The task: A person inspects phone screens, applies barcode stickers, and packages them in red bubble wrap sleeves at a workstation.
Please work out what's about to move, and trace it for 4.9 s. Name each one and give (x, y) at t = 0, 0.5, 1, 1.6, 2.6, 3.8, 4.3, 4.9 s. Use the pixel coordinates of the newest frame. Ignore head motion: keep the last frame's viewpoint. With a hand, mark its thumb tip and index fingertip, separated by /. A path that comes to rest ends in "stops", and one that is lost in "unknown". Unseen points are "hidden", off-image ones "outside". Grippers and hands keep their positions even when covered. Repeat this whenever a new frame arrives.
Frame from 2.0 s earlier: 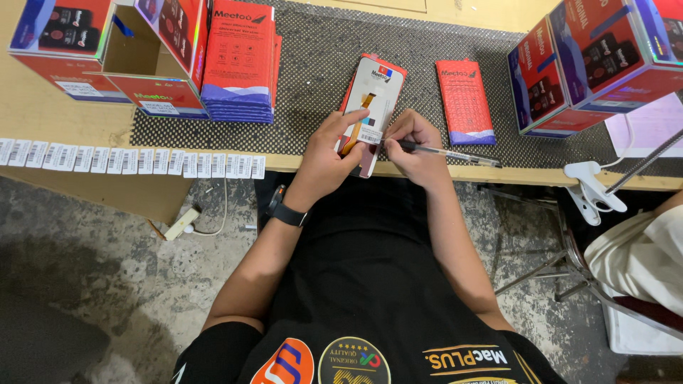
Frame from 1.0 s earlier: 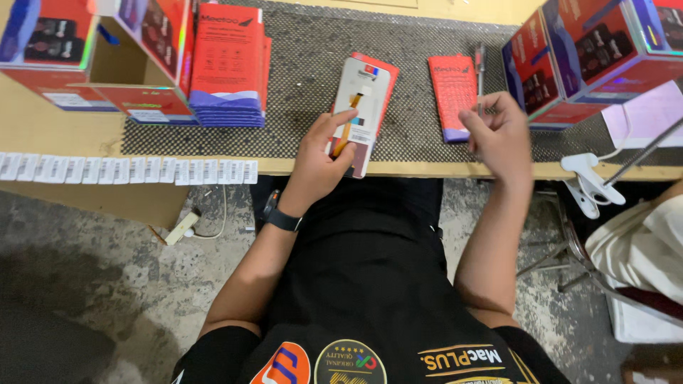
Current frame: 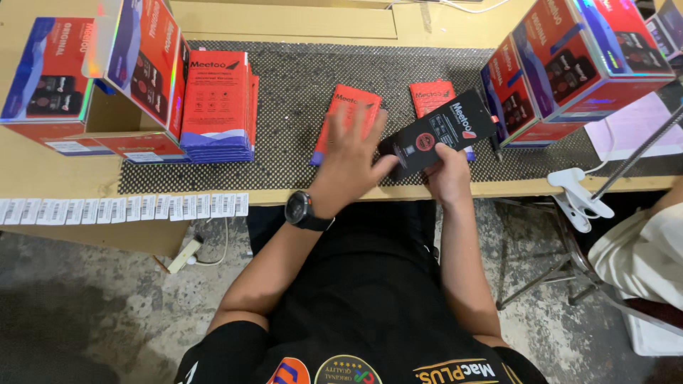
phone screen with barcode sticker: (438, 133) (445, 131) (457, 107) (454, 125) (463, 127) (452, 132) (465, 127) (476, 106)
red bubble wrap sleeve: (347, 123) (358, 116) (370, 71) (371, 57) (336, 72) (366, 99) (358, 103) (355, 108)
left hand: (398, 159)/(385, 111) (352, 174)/(339, 111) (340, 176)/(346, 118) (346, 167)/(355, 112) (346, 161)/(348, 120) (361, 167)/(352, 112) (359, 165)/(350, 112) (346, 162)/(340, 112)
right hand: (436, 127)/(437, 134) (449, 139)/(449, 141) (464, 111)/(469, 104) (464, 128)/(464, 113) (465, 132)/(470, 119) (451, 139)/(454, 126) (462, 135)/(470, 125) (472, 110)/(480, 107)

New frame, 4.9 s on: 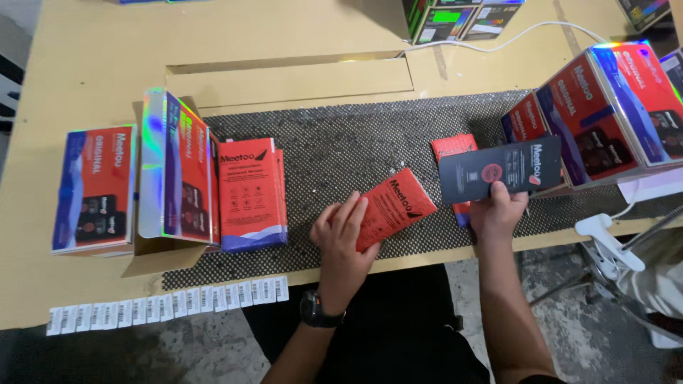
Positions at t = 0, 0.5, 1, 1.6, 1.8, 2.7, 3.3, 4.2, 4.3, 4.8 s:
phone screen with barcode sticker: (499, 171) (476, 174) (467, 182) hidden hidden hidden hidden hidden hidden hidden
red bubble wrap sleeve: (386, 210) (411, 219) (494, 200) (509, 170) (476, 174) (438, 168) stops
red bubble wrap sleeve: (250, 192) (250, 192) (250, 192) (250, 192) (250, 192) (383, 236) (382, 241) (348, 202) (351, 198) (357, 201)
phone screen with orange flex cable: hidden hidden hidden hidden hidden hidden hidden (479, 182) (465, 186) (446, 189)
left hand: (374, 241)/(367, 199) (381, 249)/(374, 203) (423, 244)/(394, 189) (393, 274)/(386, 227) (296, 262)/(281, 235) (362, 273)/(358, 253) (370, 271)/(353, 225) (357, 259)/(348, 219) (358, 254)/(357, 225) (389, 248)/(375, 236)
right hand: (496, 175)/(503, 171) (475, 182)/(480, 176) (451, 225)/(493, 164) (505, 193)/(500, 154) (463, 188)/(489, 154) (449, 207)/(439, 191) (442, 232)/(432, 228) (518, 200)/(501, 189) (505, 201)/(486, 190) (501, 181)/(490, 206)

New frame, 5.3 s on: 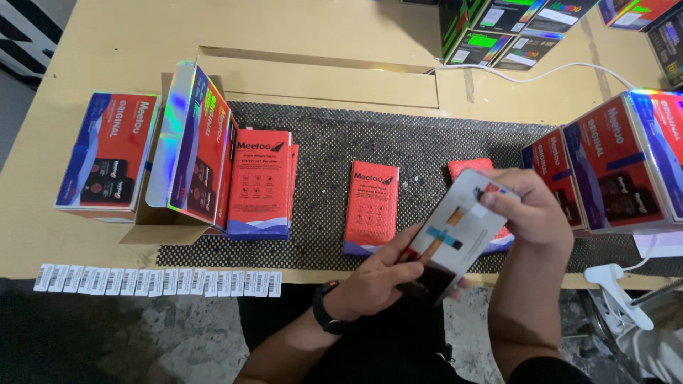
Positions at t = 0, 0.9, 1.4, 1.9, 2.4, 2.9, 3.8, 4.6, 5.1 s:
phone screen with orange flex cable: (452, 235) (402, 158) (405, 162) (393, 157) (383, 159) (382, 154) (393, 156) (347, 163) (360, 168)
left hand: (419, 268)/(434, 225) (381, 209)/(377, 167) (389, 213)/(387, 171) (383, 213)/(374, 172) (375, 209)/(362, 165) (378, 208)/(360, 168) (388, 208)/(377, 166) (356, 249)/(330, 158) (361, 234)/(347, 162)
right hand: (482, 200)/(494, 221) (415, 178)/(420, 165) (405, 181)/(419, 177) (394, 173)/(403, 176) (374, 180)/(379, 182) (377, 179)/(383, 182) (376, 184)/(384, 187) (411, 273)/(373, 250) (372, 239)/(394, 273)

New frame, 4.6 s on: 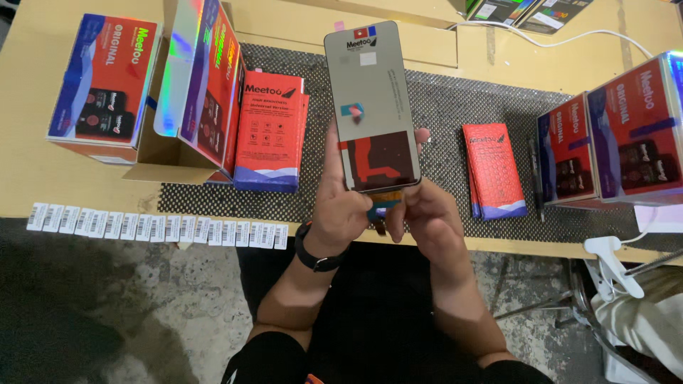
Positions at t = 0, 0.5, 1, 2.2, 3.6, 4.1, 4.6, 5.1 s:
phone screen with orange flex cable: (371, 107) (382, 115) (379, 112) (383, 114) (383, 114) (375, 112) (354, 102) (347, 97)
left hand: (373, 200)/(350, 103) (379, 185)/(368, 109) (376, 178)/(366, 106) (386, 183)/(363, 110) (384, 184)/(368, 110) (381, 189)/(362, 118) (363, 174)/(340, 113) (355, 157)/(333, 97)
right hand: (433, 223)/(389, 203) (389, 193)/(408, 228) (406, 188)/(411, 232) (380, 204)/(388, 215) (384, 200)/(377, 206) (380, 205)/(377, 214) (372, 241)/(369, 244) (379, 274)/(377, 253)

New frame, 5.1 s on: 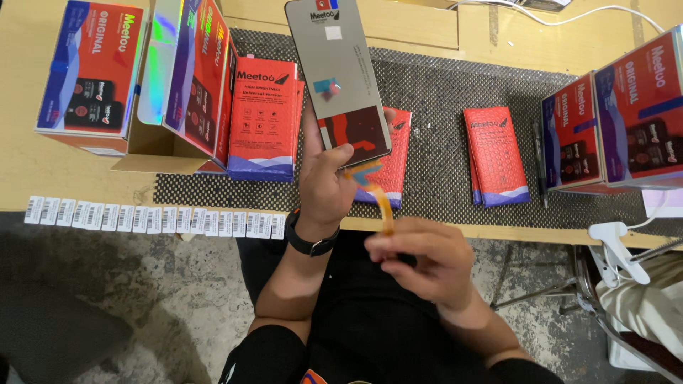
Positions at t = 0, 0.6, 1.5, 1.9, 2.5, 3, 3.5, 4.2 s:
phone screen with orange flex cable: (338, 83) (355, 85) (371, 89) (367, 92) (372, 92) (365, 89) (372, 93) (369, 105)
left hand: (349, 146)/(325, 85) (362, 166)/(345, 90) (400, 189)/(358, 106) (391, 186)/(358, 104) (388, 174)/(361, 99) (371, 176)/(346, 116) (385, 183)/(357, 110) (390, 206)/(354, 131)
right hand: (374, 265)/(371, 244) (381, 230)/(383, 199) (393, 206)/(394, 192) (394, 211)/(392, 193) (414, 204)/(402, 195) (382, 203)/(440, 131) (373, 184)/(447, 138) (427, 219)/(428, 195)

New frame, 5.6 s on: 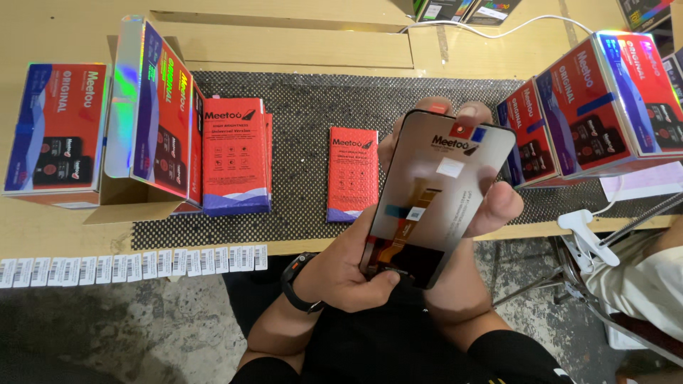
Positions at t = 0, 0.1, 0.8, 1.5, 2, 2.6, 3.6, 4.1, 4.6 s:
phone screen with orange flex cable: (435, 198) (434, 197) (397, 130) (380, 142) (373, 163) (363, 208) (392, 129) (364, 126) (351, 119)
left hand: (397, 273)/(405, 201) (395, 274)/(407, 204) (404, 228)/(375, 168) (400, 244)/(404, 232) (396, 232)/(398, 222) (363, 209)/(365, 202) (359, 176)/(376, 142) (339, 172)/(352, 139) (368, 186)/(349, 133)
right hand: (495, 184)/(467, 120) (500, 174)/(464, 114) (395, 141)/(438, 65) (393, 119)/(386, 115) (390, 134)/(359, 141) (372, 194)/(369, 194) (405, 139)/(406, 144) (396, 166)/(399, 161) (396, 161)/(390, 159)

